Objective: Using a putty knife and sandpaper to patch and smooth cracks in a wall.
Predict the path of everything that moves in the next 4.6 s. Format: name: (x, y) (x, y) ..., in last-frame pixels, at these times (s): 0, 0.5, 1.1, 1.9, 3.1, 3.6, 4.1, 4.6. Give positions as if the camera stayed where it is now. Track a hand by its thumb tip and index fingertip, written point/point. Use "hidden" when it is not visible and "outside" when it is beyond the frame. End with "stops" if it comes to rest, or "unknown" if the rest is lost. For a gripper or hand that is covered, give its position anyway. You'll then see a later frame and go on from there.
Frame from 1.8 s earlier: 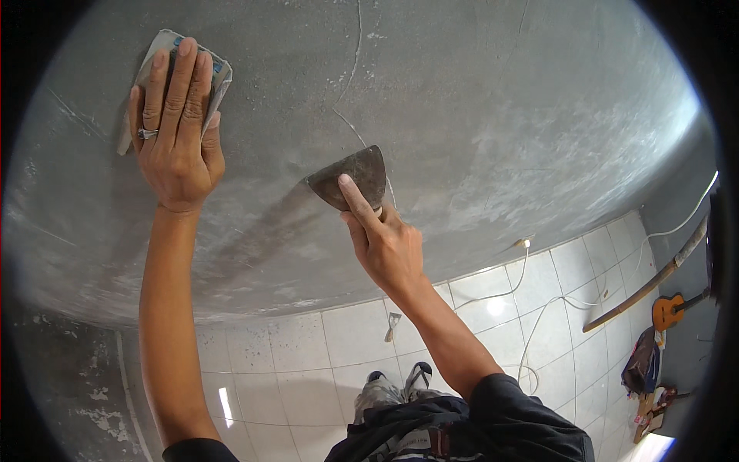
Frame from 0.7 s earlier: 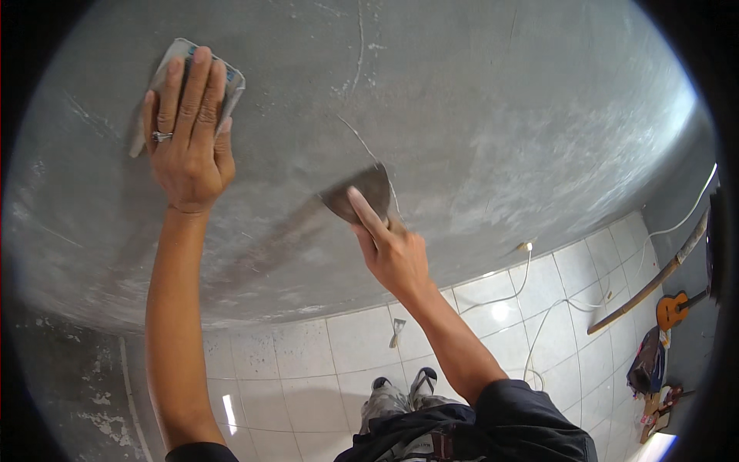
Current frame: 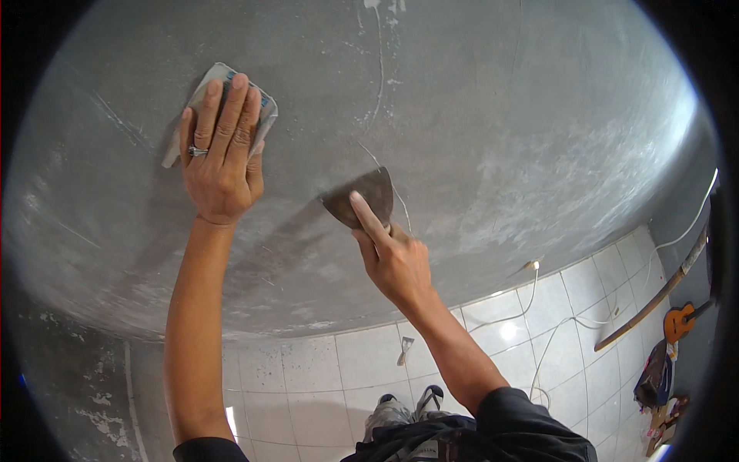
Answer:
wide metal putty knife: (365, 202) (344, 170) (361, 174) (354, 143) (353, 131) (351, 138) (381, 251) (468, 321)
folded sandpaper sheet with blue print: (222, 112) (215, 109) (229, 108) (242, 113) (245, 116) (243, 115) outside (356, 187)
left hand: (255, 136)/(253, 90) (253, 133)/(251, 87) (266, 136)/(267, 91) (276, 140)/(287, 91) (277, 144)/(285, 97) (273, 143)/(280, 95) (271, 6)/outside (366, 191)/(390, 163)
right hand: (353, 229)/(352, 189) (342, 213)/(338, 167) (349, 203)/(359, 156) (330, 174)/(402, 141) (340, 156)/(409, 116) (341, 156)/(405, 103) (374, 272)/(409, 234) (458, 332)/(485, 312)

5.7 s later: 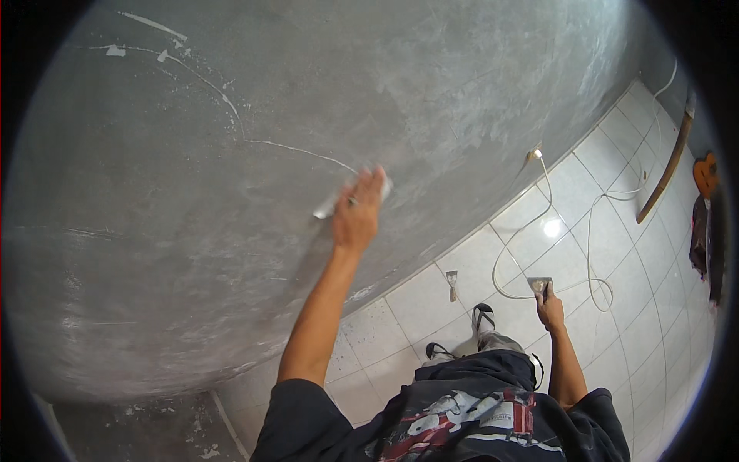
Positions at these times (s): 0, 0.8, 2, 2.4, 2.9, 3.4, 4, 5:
wide metal putty knife: (540, 289) (469, 201) (440, 161) (459, 145) (437, 160) (461, 133) (435, 148) (463, 127)
folded sandpaper sheet with blue print: (356, 194) (323, 160) (197, 93) stops
left hand: (360, 193)/(365, 165) (325, 164)/(328, 127) (229, 101)/(217, 54) (223, 102)/(208, 55) (227, 102)/(210, 59) unknown
right hand: (536, 294)/(549, 281) (467, 218)/(482, 194) (440, 162)/(456, 148) (452, 156)/(456, 153) (435, 167)/(452, 152) (449, 150)/(463, 138) (426, 159)/(439, 144) (452, 136)/(458, 131)

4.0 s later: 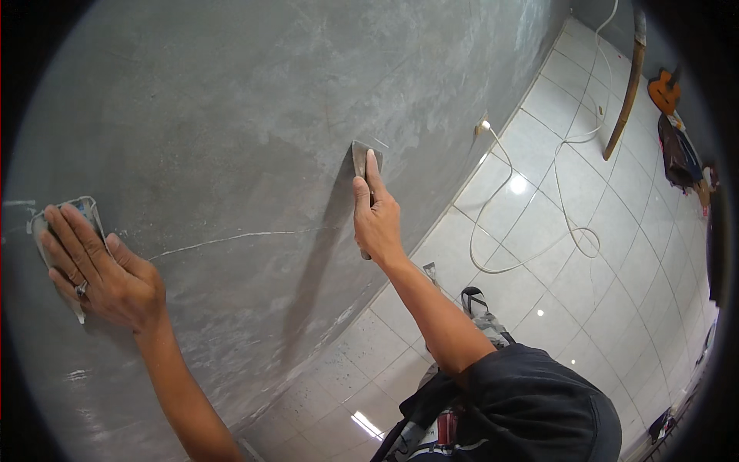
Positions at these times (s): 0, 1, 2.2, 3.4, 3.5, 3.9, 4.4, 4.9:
wide metal putty knife: (364, 164) (390, 129) (491, 243) (389, 155) (368, 138) (341, 112) (358, 98) outside
folded sandpaper sheet with blue print: (70, 248) (74, 241) (345, 159) (176, 52) (176, 55) (180, 57) (55, 127) (58, 126)
left hand: (104, 239)/(69, 199) (108, 225)/(70, 192) (355, 163)/(377, 131) (204, 73)/(220, 13) (204, 76)/(219, 17) (213, 74)/(223, 19) (94, 124)/(70, 72) (100, 118)/(72, 70)
right hand: (356, 182)/(368, 157) (378, 145)/(386, 134) (493, 252)/(502, 235) (383, 179)/(378, 145) (372, 169)/(365, 133) (345, 143)/(338, 103) (358, 131)/(345, 86) (298, 8)/outside

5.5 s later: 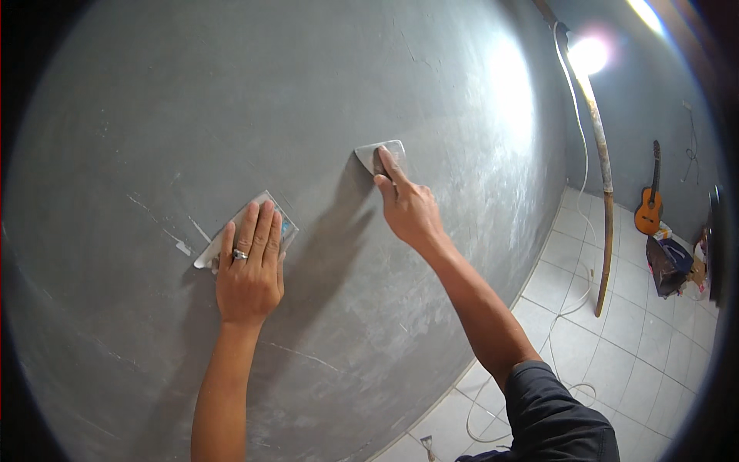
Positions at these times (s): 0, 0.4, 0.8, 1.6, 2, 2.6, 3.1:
wide metal putty knife: (381, 159) (418, 90) (432, 102) (399, 267) (411, 287) (429, 303) (403, 339)
left hand: (278, 252)/(273, 213) (276, 252)/(276, 214) (288, 245)/(287, 204) (278, 244)/(278, 207) (259, 242)/(264, 209) (253, 234)/(257, 206) (251, 229)/(261, 204)
right hand: (381, 160)/(386, 133) (413, 91)/(419, 83) (426, 119)/(430, 99) (399, 277)/(406, 250) (409, 293)/(420, 270) (428, 306)/(435, 296) (407, 340)/(417, 326)

